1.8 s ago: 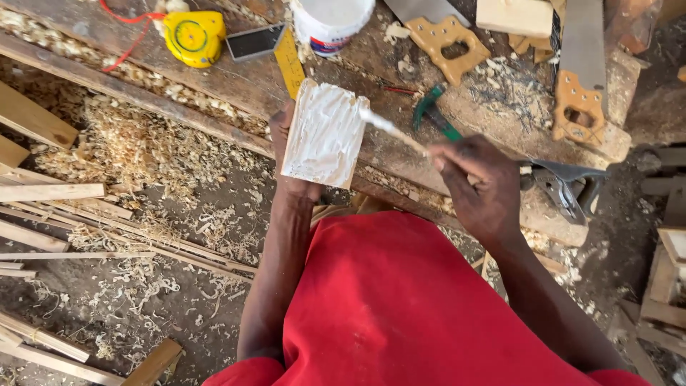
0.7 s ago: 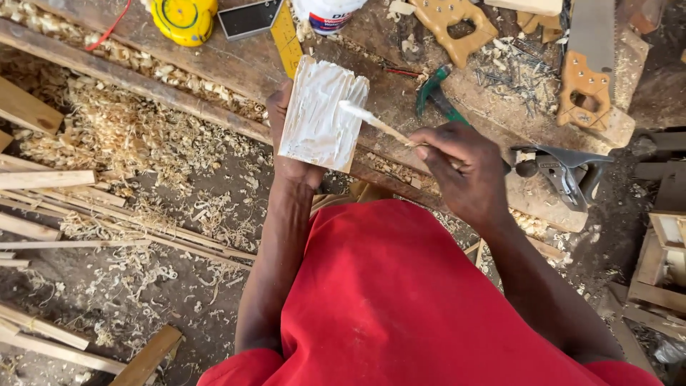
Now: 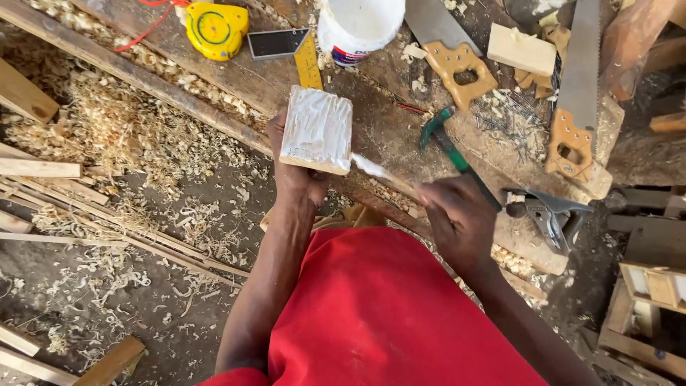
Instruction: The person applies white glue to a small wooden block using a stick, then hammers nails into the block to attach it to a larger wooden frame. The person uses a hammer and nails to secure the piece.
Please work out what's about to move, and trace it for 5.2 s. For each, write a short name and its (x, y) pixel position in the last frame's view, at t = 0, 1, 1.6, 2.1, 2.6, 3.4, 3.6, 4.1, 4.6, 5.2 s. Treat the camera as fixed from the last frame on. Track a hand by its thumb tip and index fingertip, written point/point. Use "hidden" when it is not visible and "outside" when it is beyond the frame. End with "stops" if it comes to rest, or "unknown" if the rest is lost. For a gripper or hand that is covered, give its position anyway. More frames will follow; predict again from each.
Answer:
small shaped wooden block: (316, 130) (260, 116) (264, 119) (276, 141) (279, 161) (370, 284) (395, 332) outside outside outside
wooden glue stick: (392, 180) (350, 146) (320, 172) (368, 20) (399, 22) (399, 22) (399, 22) (399, 22) (399, 22) hidden
green claw hammer: (458, 159) (458, 159) (458, 159) (458, 159) (458, 159) (458, 159) (458, 159) (467, 180) outside outside
left hand: (280, 96)/(311, 123) (217, 108)/(217, 93) (238, 135)/(248, 116) (236, 142)/(267, 129) (241, 142)/(262, 131) (346, 327)/(348, 267) outside/(364, 313) outside outside outside
right hand: (428, 195)/(415, 183) (383, 173)/(365, 152) (361, 202)/(343, 183) outside (465, 130)/(463, 130) (461, 220)/(453, 209) (430, 326)/(429, 312) (458, 186)/(466, 168) outside outside

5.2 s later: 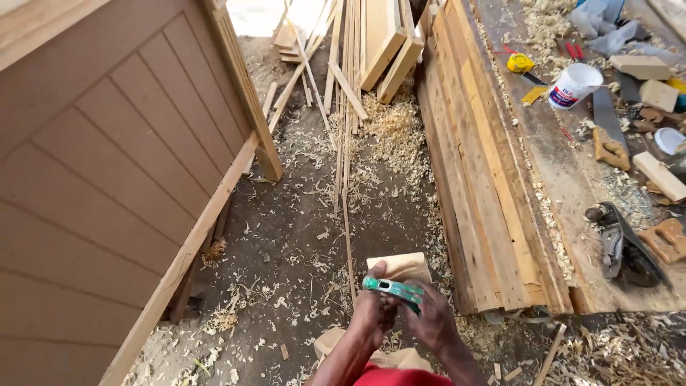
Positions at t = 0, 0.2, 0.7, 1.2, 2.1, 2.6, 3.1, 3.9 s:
small shaped wooden block: (399, 268) (399, 317) outside outside outside outside outside outside
green claw hammer: (397, 294) (397, 331) outside outside outside outside outside outside
left hand: (381, 262)/(391, 293) (381, 311)/(387, 357) outside outside outside outside outside unknown
right hand: (401, 299)/(407, 286) (404, 352)/(404, 332) outside outside outside outside outside outside

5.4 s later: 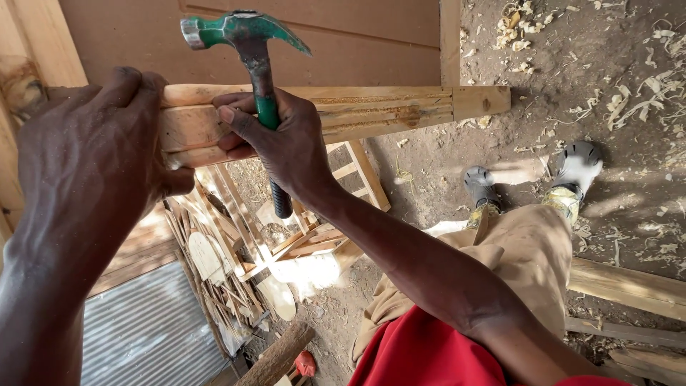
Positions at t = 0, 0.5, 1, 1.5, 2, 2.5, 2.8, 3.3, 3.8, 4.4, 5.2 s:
small shaped wooden block: (202, 125) (215, 123) (205, 121) (209, 122) (214, 122) (213, 114) (219, 116) (217, 116) stops
green claw hammer: (266, 107) (300, 115) (292, 121) (291, 120) (298, 126) (348, 135) (355, 141) (403, 153) (378, 138) (303, 161) (542, 136)
left hand: (194, 189)/(154, 88) (197, 183)/(157, 85) (190, 188)/(156, 92) (199, 184)/(169, 63) (207, 174)/(176, 96) (212, 158)/(168, 85) (219, 163)/(169, 87) (215, 163)/(170, 79) (212, 161)/(169, 83) (202, 159)/(153, 86) (212, 159)/(164, 89)
right hand: (226, 113)/(221, 111) (270, 129)/(275, 112) (257, 134)/(262, 126) (256, 132)/(255, 86) (266, 135)/(266, 89) (337, 144)/(332, 160) (357, 163)/(337, 195) (407, 169)/(358, 183) (386, 171)/(347, 190) (310, 174)/(314, 208) (528, 170)/(452, 153)

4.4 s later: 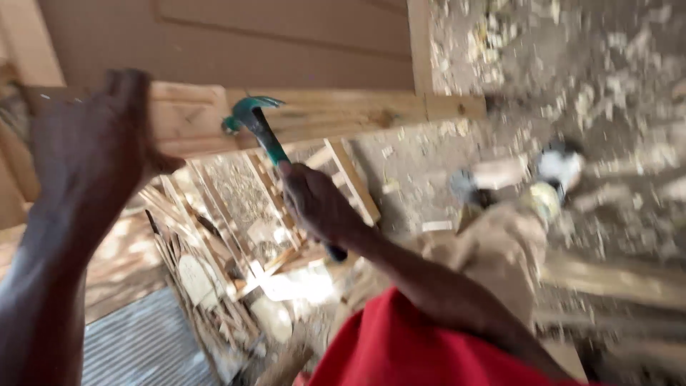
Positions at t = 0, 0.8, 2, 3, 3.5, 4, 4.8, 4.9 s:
green claw hammer: (275, 155) (473, 104) (282, 157) (306, 114) (358, 86) (399, 122) (293, 174) (284, 180)
left hand: (181, 163)/(131, 94) (190, 161)/(142, 96) (182, 168)/(143, 101) (190, 161)/(144, 99) (182, 171)/(143, 108) (165, 164)/(126, 74) (128, 133)/(103, 173) (139, 125)/(120, 137)
right hand: (282, 167)/(290, 202) (464, 134)/(402, 128) (297, 179)/(283, 191) (316, 139)/(314, 170) (360, 108)/(333, 145) (404, 137)/(343, 150) (292, 180)/(311, 168) (288, 176)/(304, 166)

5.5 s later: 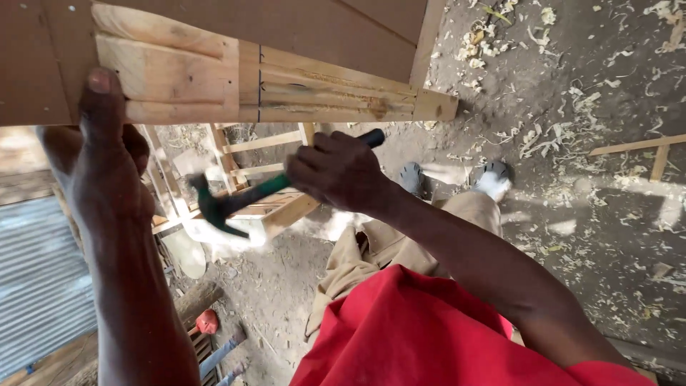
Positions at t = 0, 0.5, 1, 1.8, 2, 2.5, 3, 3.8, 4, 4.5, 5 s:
green claw hammer: (273, 186) (284, 154) (348, 160) (343, 77) (345, 99) (326, 189) (332, 210) (353, 207) (307, 200) (290, 182) (337, 171)
steel nail: hidden hidden hidden hidden hidden hidden hidden hidden (207, 131) (208, 112) (201, 111)
left hand: (110, 75)/(101, 112) (108, 86)/(89, 110) (114, 103)/(122, 121) (131, 100)/(81, 84) (123, 80)/(101, 79) (171, 161)/(167, 165) (320, 205)/(335, 198) (245, 184)/(251, 188) (204, 130)/(197, 148) (202, 133)/(208, 131) (189, 133)/(209, 137)
right hand: (283, 169)/(295, 169) (300, 145)/(308, 143) (348, 177)/(355, 166) (348, 109)/(332, 126) (346, 126)/(346, 146) (301, 201)/(304, 193) (315, 214)/(320, 227) (325, 204)/(328, 210) (294, 217)/(294, 204) (292, 207)/(272, 201) (341, 197)/(306, 195)

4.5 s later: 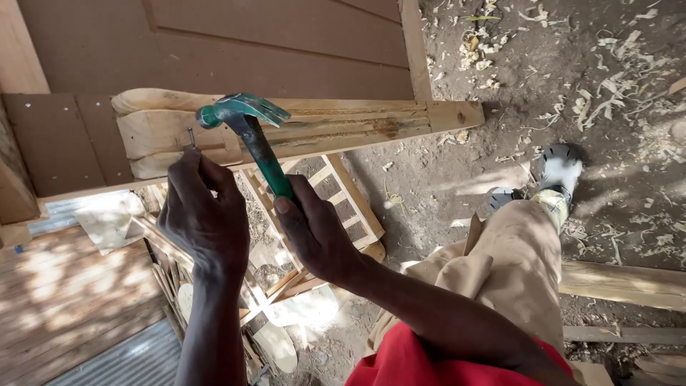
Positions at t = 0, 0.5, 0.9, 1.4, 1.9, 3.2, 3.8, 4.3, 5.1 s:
green claw hammer: (273, 177) (301, 143) (291, 142) (332, 149) (582, 88) hidden hidden hidden hidden
steel nail: (192, 139) (187, 141) (182, 140) (222, 142) hidden hidden hidden hidden hidden
left hand: (192, 159)/(197, 156) (182, 162)/(200, 162) (185, 161)/(195, 164) (223, 160)/(226, 159) (322, 136)/(312, 127) unknown
right hand: (284, 203)/(269, 206) (319, 171)/(295, 187) (305, 175)/(294, 196) (345, 170)/(341, 194) (592, 127)/(578, 146) unknown

